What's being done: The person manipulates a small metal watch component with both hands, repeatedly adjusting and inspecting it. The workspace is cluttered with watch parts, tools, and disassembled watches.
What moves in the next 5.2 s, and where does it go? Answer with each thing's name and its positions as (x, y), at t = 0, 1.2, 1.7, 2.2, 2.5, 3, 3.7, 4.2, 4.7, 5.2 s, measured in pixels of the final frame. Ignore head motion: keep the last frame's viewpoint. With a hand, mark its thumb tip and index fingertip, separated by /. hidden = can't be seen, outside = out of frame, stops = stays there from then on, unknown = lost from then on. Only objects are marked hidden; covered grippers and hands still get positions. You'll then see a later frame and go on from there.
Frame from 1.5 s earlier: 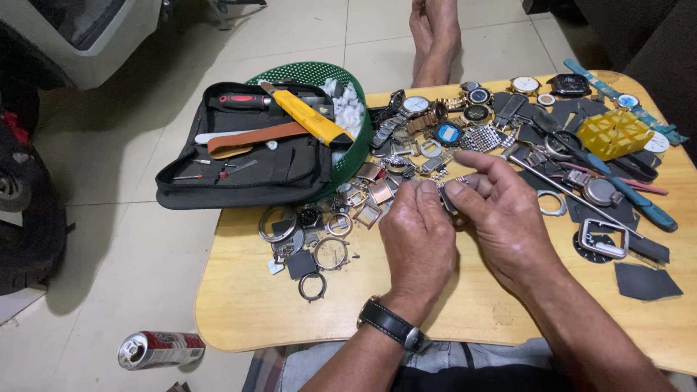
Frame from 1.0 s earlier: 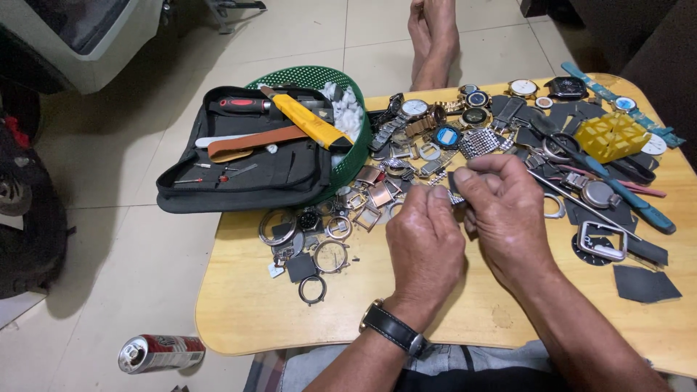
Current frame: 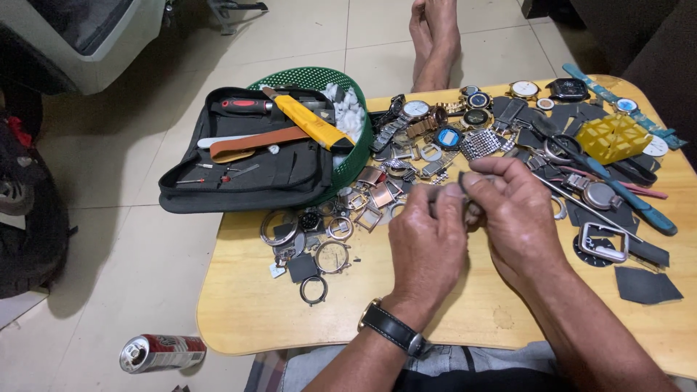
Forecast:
silver metal link watch band: (465, 207) (453, 198) (463, 202) (455, 209) (454, 206) (459, 202) (459, 206) (459, 202) (456, 206) (465, 216)
small dark sandpaper piece: (463, 181) (456, 184) hidden hidden hidden (452, 215) (462, 195) stops
left hand: (445, 186)/(456, 203) (434, 191)/(450, 202) (449, 194)/(457, 210) (440, 200)/(450, 213) (440, 199)/(449, 217) (432, 193)/(446, 209) (433, 196)/(453, 206) (438, 194)/(454, 205) (437, 191)/(451, 203) (445, 195)/(460, 207)
right hand: (468, 174)/(477, 161) (460, 178)/(466, 170) (471, 185)/(479, 171) (459, 191)/(464, 180) (460, 190)/(466, 181) (452, 204)/(459, 177) (470, 178)/(477, 167) (470, 179)/(484, 162) (466, 186)/(478, 172) (472, 178)/(473, 166)

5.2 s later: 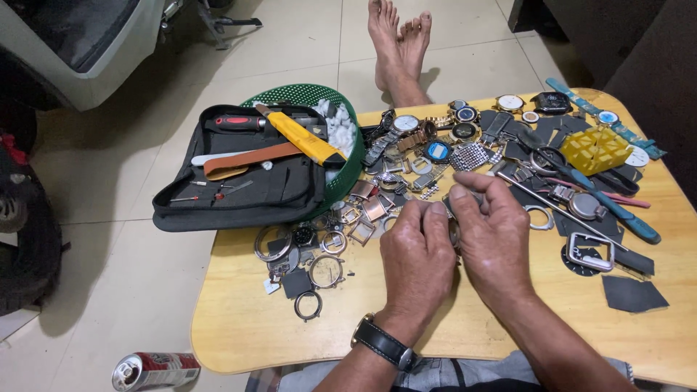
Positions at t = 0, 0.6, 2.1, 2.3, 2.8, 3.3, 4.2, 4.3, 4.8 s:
silver metal link watch band: (452, 226) (452, 210) (448, 213) (447, 217) (450, 212) (447, 212) stops
right hand: (458, 189)/(459, 178) (462, 188)/(473, 175) (460, 187)/(467, 177) (453, 192)/(461, 178) (461, 186)/(473, 173) (455, 189)/(467, 176) (457, 185)/(468, 176) (458, 183)/(469, 173) (453, 186)/(462, 174)

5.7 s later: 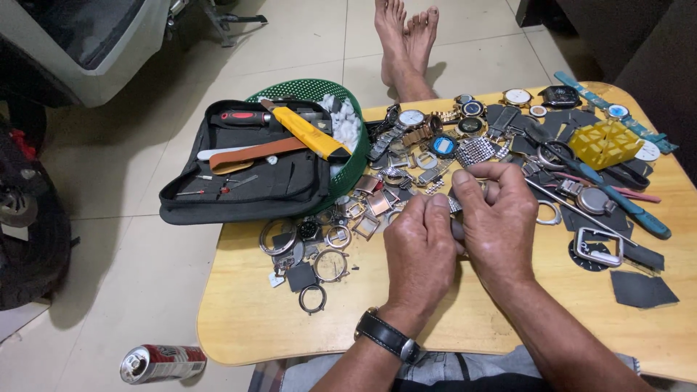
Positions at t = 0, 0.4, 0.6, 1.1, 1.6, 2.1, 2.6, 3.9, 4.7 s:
small dark sandpaper piece: hidden (448, 210) (454, 188) (449, 196) (459, 193) (460, 191) (462, 188) (467, 184) (468, 184)
left hand: (437, 197)/(454, 214) (425, 193)/(447, 209) (439, 198)/(460, 210) (431, 196)/(455, 211) (424, 194)/(446, 210) (427, 198)/(451, 215) (422, 193)/(445, 211) (426, 193)/(451, 212) (426, 194)/(442, 204)
right hand: (462, 174)/(471, 173) (449, 190)/(467, 174) (461, 176)/(477, 168) (454, 180)/(467, 167) (447, 184)/(459, 177) (459, 170)/(475, 170) (447, 183)/(459, 168) (448, 177)/(455, 164) (446, 174)/(461, 167)

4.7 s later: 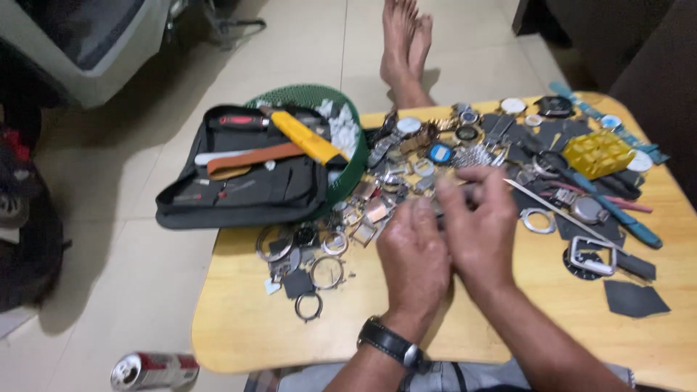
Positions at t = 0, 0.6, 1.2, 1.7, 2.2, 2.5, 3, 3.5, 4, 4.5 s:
small dark sandpaper piece: (465, 192) hidden hidden (459, 187) (460, 190) (460, 188) (465, 192) (457, 200) (457, 204) (464, 195)

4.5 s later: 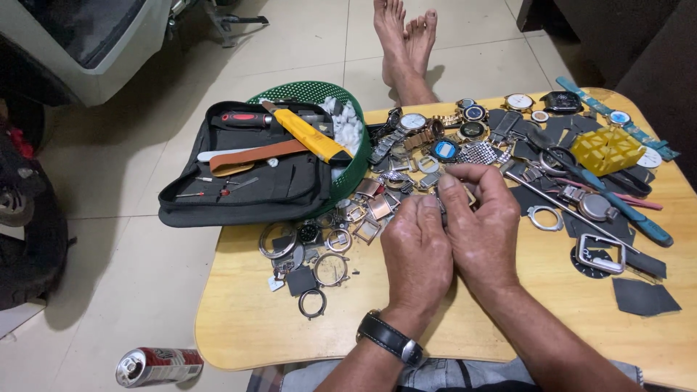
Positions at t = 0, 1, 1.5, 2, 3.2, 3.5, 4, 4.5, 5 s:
silver metal link watch band: (441, 206) (435, 202) (439, 204) (435, 204) (435, 202) (434, 199) (435, 203) (438, 192) (438, 198)
left hand: (427, 200)/(444, 212) (416, 195)/(440, 204) (421, 197)/(441, 213) (416, 195)/(434, 211) (417, 196)/(440, 209) (416, 193)/(442, 206) (416, 195)/(440, 213) (412, 193)/(437, 211) (411, 195)/(437, 212)
right hand: (444, 174)/(452, 167) (441, 180)/(460, 169) (451, 177)/(461, 165) (444, 183)/(454, 167) (450, 182)/(461, 170) (452, 181)/(462, 169) (447, 186)/(460, 172) (438, 188)/(452, 171) (440, 194)/(451, 177)

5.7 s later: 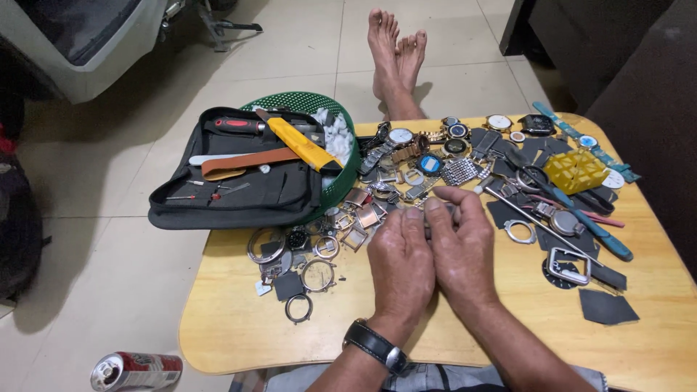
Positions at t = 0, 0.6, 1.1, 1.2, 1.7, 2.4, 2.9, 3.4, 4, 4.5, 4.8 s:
small dark sandpaper piece: hidden (425, 224) hidden hidden hidden hidden (432, 214) (438, 211) (445, 206) (455, 203) (429, 211)
left hand: (417, 213)/(430, 233) (404, 208)/(429, 223) (411, 212)/(432, 229) (406, 209)/(425, 226) (416, 210)/(432, 228) (418, 214)/(435, 235) (416, 210)/(434, 225) (420, 217)/(439, 230) (405, 204)/(429, 217) (412, 207)/(436, 226) (414, 209)/(437, 227)
right hand: (431, 207)/(434, 191) (426, 201)/(437, 202) (445, 197)/(455, 188) (436, 201)/(449, 190) (443, 194)/(454, 185) (440, 188)/(454, 193) (443, 192)/(457, 188) (443, 186)/(454, 183) (430, 196)/(446, 187) (440, 190)/(452, 185) (436, 194)/(452, 186)

